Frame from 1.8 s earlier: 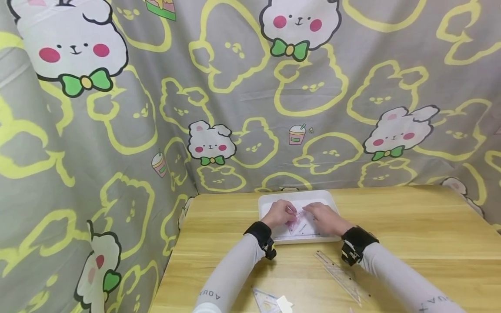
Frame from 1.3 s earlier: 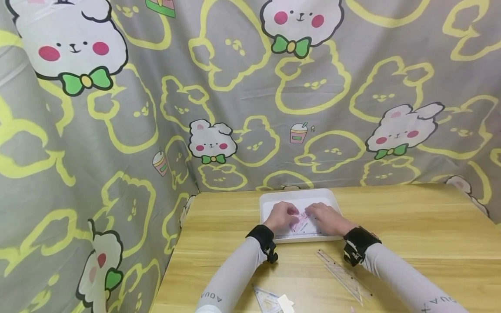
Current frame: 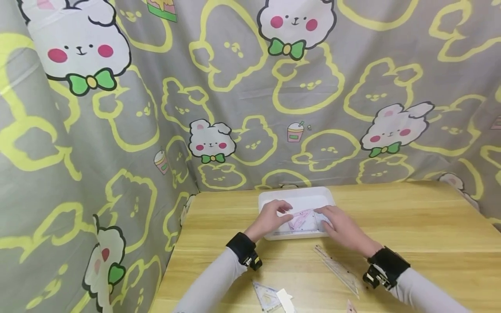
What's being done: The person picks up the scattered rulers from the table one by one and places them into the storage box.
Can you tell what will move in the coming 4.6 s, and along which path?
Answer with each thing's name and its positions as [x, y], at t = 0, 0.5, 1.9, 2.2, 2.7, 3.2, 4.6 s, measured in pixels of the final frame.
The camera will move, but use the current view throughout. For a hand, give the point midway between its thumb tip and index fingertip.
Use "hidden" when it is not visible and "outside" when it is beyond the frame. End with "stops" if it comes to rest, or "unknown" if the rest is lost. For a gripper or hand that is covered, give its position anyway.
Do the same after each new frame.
small clear triangle ruler: [268, 298] [268, 298] [268, 291] [268, 290] [268, 288] [267, 280] [279, 229]
left hand: [297, 213] [294, 232] [273, 298] [274, 294] [275, 282] [274, 271] [285, 209]
right hand: [324, 217] [314, 242] [275, 296] [276, 294] [276, 285] [277, 275] [289, 219]

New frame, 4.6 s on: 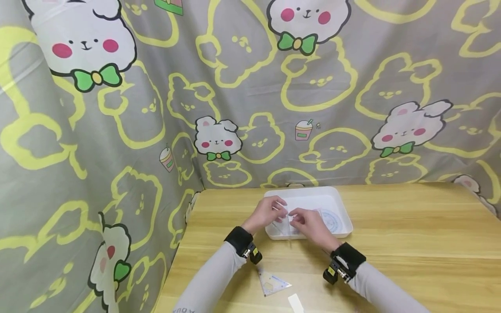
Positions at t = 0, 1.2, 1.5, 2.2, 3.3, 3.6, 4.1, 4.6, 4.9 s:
left hand: [292, 209] [290, 203] [291, 202] [292, 217] [293, 222] [294, 220] [294, 212] [287, 230] [280, 270]
right hand: [296, 220] [299, 213] [299, 213] [301, 218] [304, 220] [304, 220] [303, 217] [298, 238] [286, 264]

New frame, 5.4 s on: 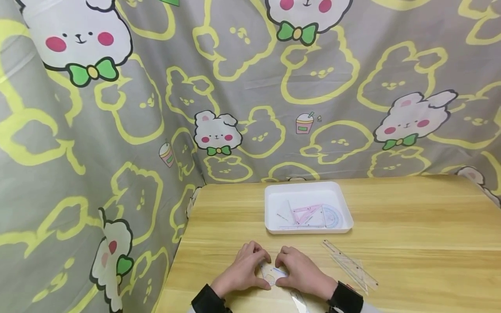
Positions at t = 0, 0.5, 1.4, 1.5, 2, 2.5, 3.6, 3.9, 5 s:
blue-tinted triangle ruler: [272, 274] [271, 274] [275, 239] [276, 229] [277, 215] [276, 218] stops
left hand: [277, 277] [277, 278] [273, 226] [274, 218] [277, 200] [278, 205] [281, 217] [281, 215] [317, 235]
right hand: [281, 278] [284, 279] [289, 243] [290, 235] [293, 217] [292, 221] [292, 221] [292, 217] [329, 227]

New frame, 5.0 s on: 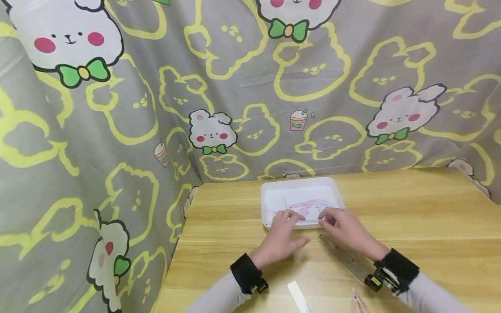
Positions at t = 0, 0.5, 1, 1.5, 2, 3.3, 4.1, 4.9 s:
clear straight ruler: [344, 253] [350, 258] [349, 260] [349, 258] [341, 243] [312, 191] [309, 187] [310, 192]
left hand: [313, 230] [352, 259] [349, 262] [349, 262] [336, 244] [306, 198] [304, 194] [309, 195]
right hand: [325, 222] [357, 263] [359, 268] [358, 269] [354, 245] [327, 195] [324, 188] [323, 194]

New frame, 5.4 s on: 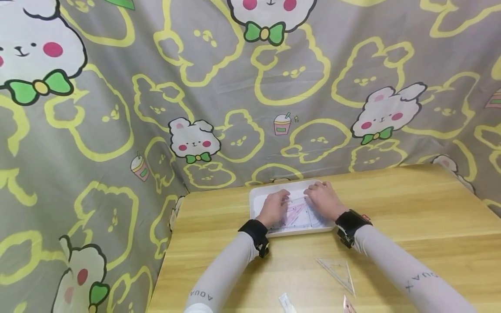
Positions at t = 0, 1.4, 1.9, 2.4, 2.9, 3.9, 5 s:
long clear triangle ruler: [340, 271] [340, 271] [342, 277] [344, 276] [342, 272] [311, 232] [273, 203]
left hand: [294, 199] [351, 280] [353, 284] [352, 284] [349, 276] [310, 227] [274, 195]
right hand: [313, 198] [343, 276] [347, 283] [348, 284] [347, 278] [325, 231] [288, 195]

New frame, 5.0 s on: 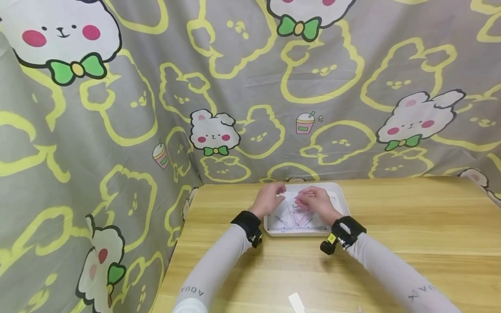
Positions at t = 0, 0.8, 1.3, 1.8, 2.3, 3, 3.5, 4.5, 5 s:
left hand: [290, 195] [285, 193] [285, 195] [281, 196] [281, 198] [280, 203] [315, 248] outside outside
right hand: [305, 196] [300, 196] [300, 197] [295, 194] [294, 196] [306, 207] [337, 254] unknown

